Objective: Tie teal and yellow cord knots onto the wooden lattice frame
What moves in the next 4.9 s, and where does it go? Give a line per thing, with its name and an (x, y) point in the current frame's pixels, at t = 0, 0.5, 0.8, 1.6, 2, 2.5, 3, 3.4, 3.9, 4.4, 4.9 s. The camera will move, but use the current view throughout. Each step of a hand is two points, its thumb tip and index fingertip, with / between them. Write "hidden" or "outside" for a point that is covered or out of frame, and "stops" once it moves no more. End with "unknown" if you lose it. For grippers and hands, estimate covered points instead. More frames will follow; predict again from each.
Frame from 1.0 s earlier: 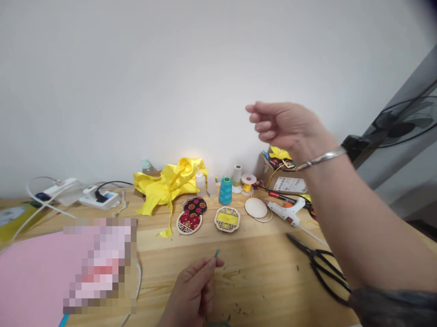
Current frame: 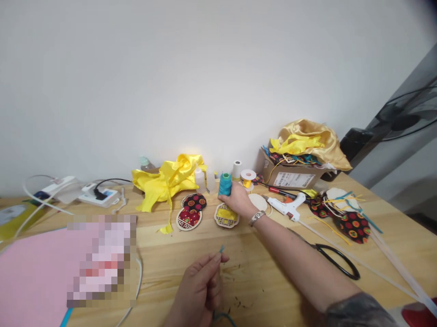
black scissors: (328, 254) (328, 254) (328, 254) (328, 254) (312, 252) (301, 254) (271, 280) (267, 282) (265, 279) (264, 278) (318, 257)
left hand: (222, 254)/(225, 260) (219, 254)/(223, 258) (231, 260)/(231, 272) (225, 256)/(230, 261) (224, 255)/(228, 258) (224, 255)/(228, 258) (222, 257)/(226, 257) (229, 263)/(235, 268) (230, 263)/(237, 268) (229, 262)/(235, 266) (222, 255)/(230, 259)
right hand: (221, 195)/(227, 187) (223, 197)/(223, 192) (226, 260)/(214, 250) unknown

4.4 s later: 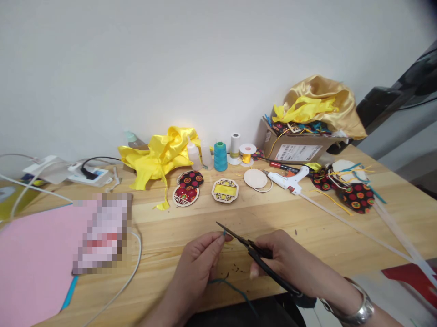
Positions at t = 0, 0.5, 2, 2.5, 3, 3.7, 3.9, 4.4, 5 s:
teal cord: (220, 281) (219, 281) (227, 283) (221, 282) (219, 281) (217, 273) (216, 272) (214, 266) (220, 271)
black scissors: (259, 255) (317, 228) (329, 227) stops
left hand: (225, 236)/(231, 239) (217, 229)/(226, 232) (228, 244)/(232, 257) (221, 238)/(225, 248) (214, 234)/(220, 243) (214, 228)/(219, 240) (213, 226)/(217, 237) (206, 226)/(214, 234) (218, 229)/(223, 242)
right hand: (252, 268)/(257, 276) (318, 231)/(324, 235) (245, 222)/(246, 230) (281, 198)/(281, 203) (267, 201)/(271, 212) (248, 234)/(244, 243) (260, 229)/(258, 240) (260, 235)/(251, 244) (237, 228)/(237, 234)

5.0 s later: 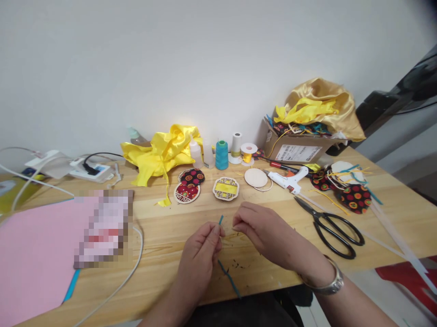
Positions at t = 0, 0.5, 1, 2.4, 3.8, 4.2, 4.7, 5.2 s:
teal cord: (221, 265) (222, 266) (222, 266) (224, 268) (225, 270) (226, 270) (228, 258) (235, 197)
right hand: (239, 224)/(238, 230) (240, 233)/(236, 239) (234, 226)/(234, 232) (228, 224)/(231, 234) (227, 227)/(230, 236) (227, 230)/(226, 227) (244, 207)/(241, 215) (253, 185)/(255, 193)

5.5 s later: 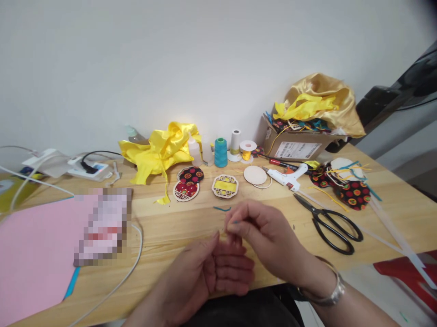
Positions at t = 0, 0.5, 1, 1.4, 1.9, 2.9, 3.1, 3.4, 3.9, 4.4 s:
teal cord: (225, 210) (221, 250) (224, 259) (220, 266) (223, 268) (218, 266) stops
black scissors: (326, 220) (326, 220) (326, 220) (326, 220) (326, 220) (318, 216) (319, 218) (298, 221) (261, 242) (254, 242)
left hand: (223, 233)/(246, 254) (223, 230)/(226, 236) (215, 220)/(217, 222) (215, 218)/(217, 224) (224, 225)/(225, 235) (214, 221)/(219, 225) stops
right hand: (232, 225)/(234, 233) (233, 306)/(231, 312) (250, 326)/outside (252, 263)/(246, 259) (212, 219)/(216, 228) (319, 220)/(323, 222) (325, 223)/(325, 223) (296, 233)/(296, 224) (250, 257)/(267, 253) (247, 256)/(264, 254)

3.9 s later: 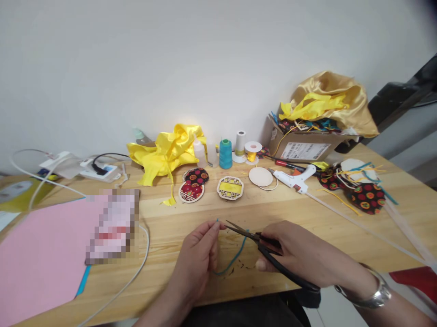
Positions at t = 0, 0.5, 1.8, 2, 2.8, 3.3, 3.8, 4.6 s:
teal cord: (224, 271) (224, 271) (224, 267) (223, 267) (232, 265) (230, 269) (223, 269) (209, 261)
black scissors: (268, 247) (260, 247) (288, 239) (321, 230) (334, 227) stops
left hand: (220, 223)/(223, 229) (222, 225)/(226, 228) (212, 217)/(221, 221) (198, 212)/(222, 216) (209, 221)/(231, 217) (232, 236)/(238, 246) (216, 225)/(218, 232) (207, 215)/(210, 220)
right hand: (257, 261)/(274, 258) (253, 260)/(270, 259) (288, 249)/(297, 248) (323, 233)/(327, 238) (224, 239)/(224, 246) (236, 230)/(238, 240) (247, 210)/(246, 214) (249, 195)/(251, 203)

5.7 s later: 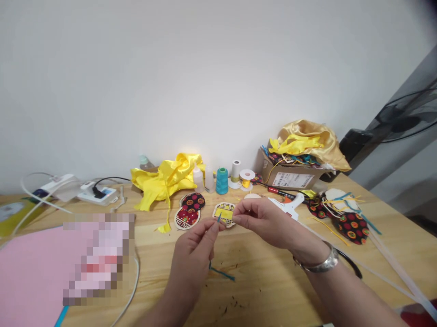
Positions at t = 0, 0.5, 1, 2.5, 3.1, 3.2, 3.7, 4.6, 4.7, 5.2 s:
teal cord: (214, 269) (210, 277) (205, 275) (217, 288) (218, 289) (218, 289) (219, 289) (231, 237) (233, 236) (228, 211)
left hand: (219, 225)/(224, 224) (214, 233)/(220, 232) (206, 228)/(210, 227) (218, 229)/(220, 240) (217, 229)/(224, 230) (217, 229)/(224, 230) (219, 230)/(225, 231) (231, 241)/(236, 245) (231, 243)/(238, 246) (212, 225)/(209, 209)
right hand: (234, 217)/(237, 226) (216, 240)/(208, 223) (233, 217)/(236, 227) (226, 245)/(218, 230) (228, 249)/(219, 244) (228, 250)/(218, 244) (228, 254)/(218, 252) (233, 224)/(234, 229) (239, 214)/(236, 222) (251, 181)/(252, 191)

